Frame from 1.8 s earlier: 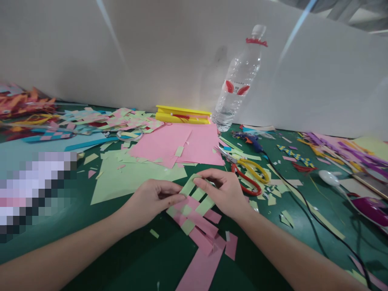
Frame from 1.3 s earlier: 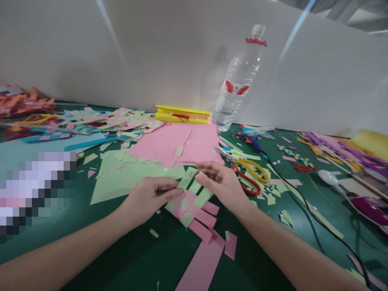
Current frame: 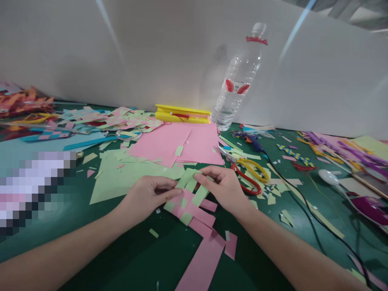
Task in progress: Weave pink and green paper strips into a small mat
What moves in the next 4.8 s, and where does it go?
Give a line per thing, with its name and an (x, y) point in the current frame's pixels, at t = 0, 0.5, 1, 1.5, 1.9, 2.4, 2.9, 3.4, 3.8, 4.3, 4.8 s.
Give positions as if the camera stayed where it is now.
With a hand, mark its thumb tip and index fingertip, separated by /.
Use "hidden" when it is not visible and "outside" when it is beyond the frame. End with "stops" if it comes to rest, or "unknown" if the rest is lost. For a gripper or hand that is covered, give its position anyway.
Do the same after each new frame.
pink and green woven paper mat: (190, 201) (186, 186) (187, 187) (185, 191) (181, 192) (169, 176) (171, 180) (171, 181) (170, 181) (169, 180) (167, 177)
left hand: (183, 190)/(172, 201) (178, 178)/(173, 186) (179, 181)/(167, 193) (186, 188)/(180, 192) (188, 192)/(174, 200) (175, 174)/(158, 183) (175, 176)/(153, 188) (173, 175)/(162, 187) (173, 175)/(156, 189) (173, 174)/(160, 185) (170, 170)/(157, 183)
right hand: (194, 175)/(194, 178) (194, 174)/(198, 179) (195, 173)/(196, 176) (192, 179)/(193, 180) (190, 183)/(189, 184) (188, 181)/(188, 180) (189, 182)/(188, 185) (189, 180)/(193, 184) (188, 181)/(194, 188) (191, 178)/(194, 186) (189, 183)/(190, 188)

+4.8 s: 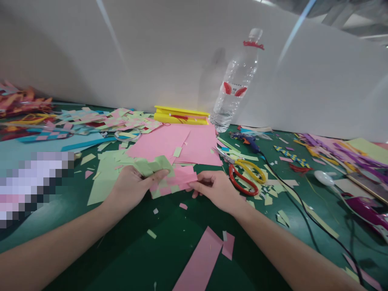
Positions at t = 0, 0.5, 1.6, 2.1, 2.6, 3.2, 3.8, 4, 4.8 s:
pink and green woven paper mat: (166, 178) (165, 178) (169, 182) (170, 184) (171, 185) (170, 178) (173, 180) (173, 182) (174, 183)
left hand: (168, 171)/(156, 184) (167, 172)/(159, 181) (173, 178)/(155, 192) (170, 178)/(159, 190) (170, 178)/(166, 189) (177, 184)/(164, 191) (176, 185)/(172, 186) (179, 187)/(176, 187) (177, 184)/(176, 188)
right hand: (187, 183)/(188, 189) (188, 182)/(190, 188) (189, 181)/(187, 185) (187, 183)/(186, 186) (187, 183)/(186, 185) (190, 180)/(187, 180) (189, 185)/(185, 179) (189, 184)/(183, 181) (191, 184)/(181, 184)

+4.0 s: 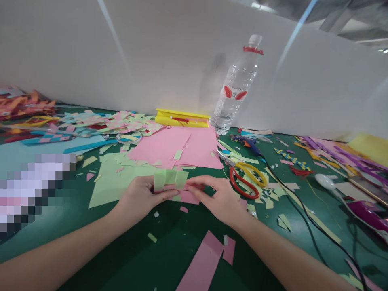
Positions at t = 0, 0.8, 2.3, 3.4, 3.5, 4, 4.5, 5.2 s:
pink and green woven paper mat: (174, 185) (175, 187) (185, 189) (179, 181) (178, 181) (172, 187) (173, 187) (174, 189)
left hand: (180, 191)/(177, 190) (177, 187)/(177, 191) (179, 192)/(182, 194) (174, 181)/(165, 194) (176, 183)/(171, 189) (177, 186)/(170, 195) (178, 184)/(176, 189) (177, 185)/(165, 198)
right hand: (190, 188)/(183, 184) (192, 187)/(182, 187) (189, 189)/(189, 194) (192, 187)/(189, 187) (192, 187)/(188, 188) (187, 189)/(184, 192) (187, 192)/(186, 188) (186, 193)/(184, 188)

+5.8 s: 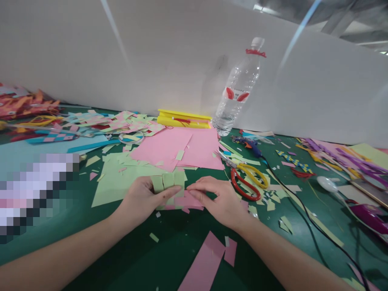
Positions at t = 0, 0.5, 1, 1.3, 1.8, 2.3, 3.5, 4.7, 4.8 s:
pink and green woven paper mat: (176, 191) (176, 192) (184, 218) (188, 202) (190, 204) (192, 205) (156, 155) (182, 182) (181, 180)
wide pink paper strip: (202, 264) (202, 264) (202, 264) (202, 264) (202, 264) (202, 264) (202, 159) stops
left hand: (180, 187)/(164, 202) (180, 187)/(168, 199) (189, 207)/(173, 218) (186, 194)/(173, 203) (187, 193)/(166, 205) (187, 193)/(164, 204) (147, 155)/(146, 167) (181, 188)/(183, 190) (179, 184)/(181, 186)
right hand: (189, 192)/(184, 192) (190, 191)/(184, 193) (189, 196)/(191, 195) (195, 183)/(204, 196) (191, 186)/(191, 179) (194, 183)/(196, 188) (216, 168)/(210, 159) (189, 190)/(191, 174) (187, 191)/(190, 176)

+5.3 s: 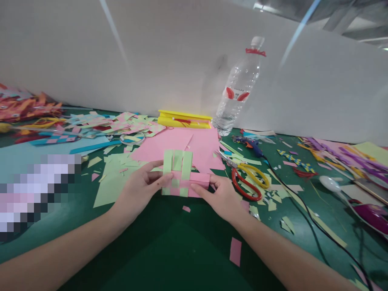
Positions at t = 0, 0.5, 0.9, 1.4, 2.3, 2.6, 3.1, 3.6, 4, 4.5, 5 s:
pink and green woven paper mat: (182, 175) (173, 184) (173, 186) (173, 188) (173, 188) (173, 188) (182, 180) (191, 192) (191, 192) (192, 190) (188, 180)
left hand: (175, 172)/(167, 161) (181, 186)/(179, 187) (182, 187)/(181, 185) (179, 185)/(177, 190) (183, 191)/(183, 188) (183, 189)/(183, 188) (181, 184)/(181, 184) (188, 199)/(192, 203) (189, 198)/(192, 199) (186, 194)/(192, 196) (179, 182)/(171, 196)
right hand: (192, 184)/(193, 189) (187, 194)/(185, 192) (191, 188)/(185, 191) (187, 195)/(185, 185) (188, 192)/(185, 195) (188, 192)/(185, 194) (196, 183)/(193, 183) (191, 192)/(189, 194) (191, 191)/(190, 194) (193, 188)/(192, 191) (197, 180)/(194, 178)

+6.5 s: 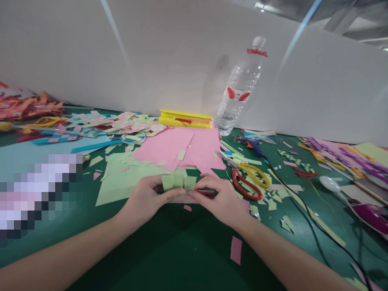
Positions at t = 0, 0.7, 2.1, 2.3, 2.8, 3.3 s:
pink and green woven paper mat: (181, 187) (191, 191) (187, 188) (181, 189) (187, 196) (179, 193)
left hand: (186, 190)/(187, 188) (181, 190)/(181, 195) (180, 184)/(172, 194) (174, 179)/(169, 168) (182, 201)/(189, 187) (158, 209)/(159, 196)
right hand: (190, 193)/(190, 195) (190, 194)/(191, 190) (194, 183)/(191, 180) (198, 177)/(195, 172) (195, 190)/(193, 184) (186, 211)/(186, 197)

